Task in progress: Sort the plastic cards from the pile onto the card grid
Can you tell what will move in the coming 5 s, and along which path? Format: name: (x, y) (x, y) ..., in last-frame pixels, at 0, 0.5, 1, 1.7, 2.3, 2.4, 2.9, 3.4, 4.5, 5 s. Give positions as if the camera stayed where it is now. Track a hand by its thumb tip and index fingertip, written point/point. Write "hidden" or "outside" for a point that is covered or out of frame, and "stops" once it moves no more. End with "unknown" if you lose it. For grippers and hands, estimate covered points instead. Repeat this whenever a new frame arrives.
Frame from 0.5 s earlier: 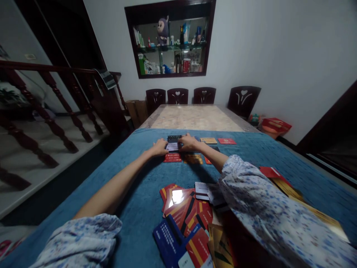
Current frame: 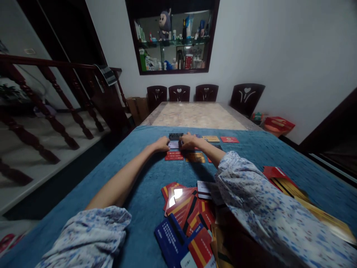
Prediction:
white plastic card with stripe: (217, 193) (217, 193) (217, 193) (217, 193) (217, 193) (217, 193) (217, 193) (222, 191) (220, 188) (219, 184)
left hand: (168, 149)/(169, 147) (166, 149)/(169, 147) (165, 148)/(169, 145) (176, 157)/(178, 157) (191, 169)/(194, 170) (196, 172)/(199, 174) (216, 192)/(216, 191) (223, 214)/(221, 196) (222, 206)/(221, 201) (212, 195)/(216, 195)
right hand: (181, 149)/(180, 146) (181, 149)/(180, 145) (181, 147)/(181, 143) (196, 154)/(194, 155) (214, 168)/(213, 170) (220, 172)/(219, 174) (233, 191)/(228, 185) (237, 207)/(228, 191) (236, 203)/(229, 195) (240, 193)/(228, 189)

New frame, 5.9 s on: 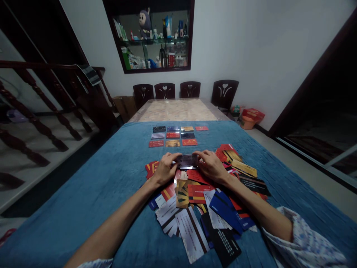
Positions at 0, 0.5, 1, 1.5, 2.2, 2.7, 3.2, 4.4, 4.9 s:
white plastic card with stripe: (188, 160) (187, 160) (187, 160) (184, 159) (172, 150) (162, 144) (158, 138) stops
left hand: (176, 164)/(183, 156) (178, 167)/(182, 154) (178, 168)/(181, 155) (175, 166)/(179, 155) (165, 157)/(170, 146) (156, 150)/(160, 143) (153, 143)/(156, 137) (152, 140)/(154, 139) (152, 141)/(154, 139)
right hand: (198, 161)/(192, 155) (195, 165)/(191, 152) (195, 166)/(190, 154) (191, 165)/(188, 154) (180, 157)/(178, 146) (170, 149)/(169, 141) (165, 143)/(166, 138) (164, 140)/(164, 137) (164, 139)/(164, 136)

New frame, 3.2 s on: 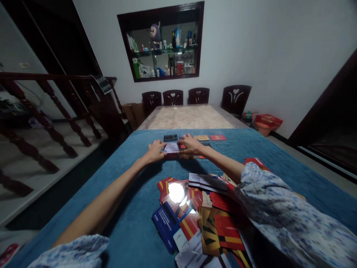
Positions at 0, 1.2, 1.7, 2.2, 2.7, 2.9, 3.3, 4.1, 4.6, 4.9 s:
left hand: (165, 154)/(168, 146) (163, 150)/(165, 148) (162, 150)/(164, 149) (162, 151)/(164, 148) (161, 148)/(163, 147) (161, 146)/(163, 144) (167, 150)/(170, 153) (187, 172)/(194, 170) (200, 187)/(206, 179) (201, 188)/(206, 184)
right hand: (179, 154)/(179, 148) (176, 149)/(176, 146) (176, 148)/(175, 145) (177, 148)/(176, 146) (181, 144)/(179, 142) (183, 142)/(183, 143) (190, 148)/(190, 150) (217, 171)/(216, 171) (218, 187)/(216, 178) (217, 193)/(215, 183)

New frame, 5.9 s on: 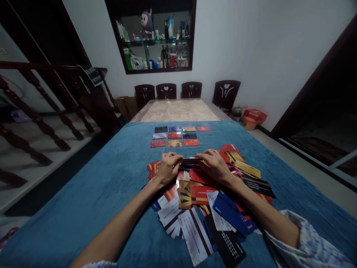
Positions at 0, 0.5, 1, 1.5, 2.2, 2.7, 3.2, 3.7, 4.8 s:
white plastic card with stripe: (190, 162) (188, 161) (188, 160) (189, 161) (186, 160) (181, 158) (173, 151) (164, 143) (158, 136)
left hand: (179, 161)/(184, 160) (177, 163)/(183, 158) (177, 164)/(183, 156) (180, 167)/(184, 154) (178, 166)/(182, 153) (174, 165)/(177, 153) (167, 158)/(171, 148) (159, 150)/(163, 142) (154, 140)/(156, 137)
right hand: (199, 160)/(194, 158) (198, 160)/(194, 158) (197, 164)/(191, 155) (198, 164)/(192, 153) (193, 165)/(190, 153) (189, 163)/(185, 152) (180, 157)/(177, 147) (171, 149)/(170, 142) (164, 139)/(164, 136)

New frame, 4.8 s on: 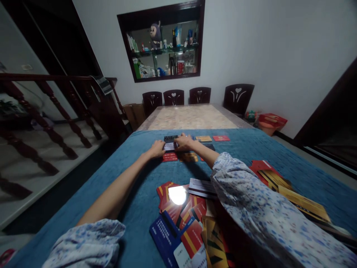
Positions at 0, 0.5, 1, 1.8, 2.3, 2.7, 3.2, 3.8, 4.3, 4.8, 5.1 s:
red card with gold emblem: hidden hidden hidden hidden (237, 202) (237, 202) (237, 202) (237, 202) (233, 198) (230, 191) (230, 187)
left hand: (163, 151)/(165, 147) (163, 151)/(165, 149) (162, 152)/(165, 150) (163, 151)/(166, 147) (177, 159)/(181, 155) (190, 170)/(197, 163) (211, 186)/(215, 182) (229, 204)/(234, 197) (224, 199)/(225, 195) (216, 188)/(225, 186) (213, 185)/(224, 182)
right hand: (175, 151)/(175, 147) (176, 150)/(176, 147) (176, 149)/(174, 146) (184, 147)/(183, 147) (202, 156)/(201, 158) (215, 165)/(216, 167) (234, 183)/(233, 183) (238, 211)/(234, 195) (240, 207)/(235, 198) (240, 188)/(235, 188) (241, 186)/(236, 184)

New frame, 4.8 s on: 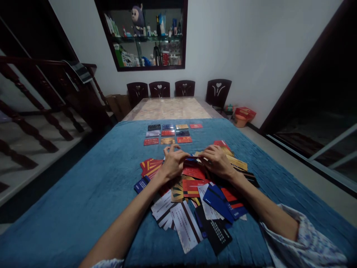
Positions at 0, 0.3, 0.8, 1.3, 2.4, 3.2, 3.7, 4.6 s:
red card with gold emblem: (192, 159) (192, 157) (193, 158) (192, 153) (193, 158) (191, 155) (192, 152) (197, 139)
left hand: (184, 159)/(191, 158) (182, 158)/(190, 156) (183, 157)/(190, 157) (181, 156)/(185, 155) (181, 159)/(188, 151) (182, 159)/(186, 150) (183, 161)/(187, 147) (192, 145)/(193, 138)
right hand: (200, 158)/(198, 159) (200, 156)/(198, 156) (198, 158)/(196, 157) (198, 157)/(198, 159) (201, 155)/(196, 154) (199, 159)/(194, 150) (199, 157)/(196, 145) (203, 145)/(201, 137)

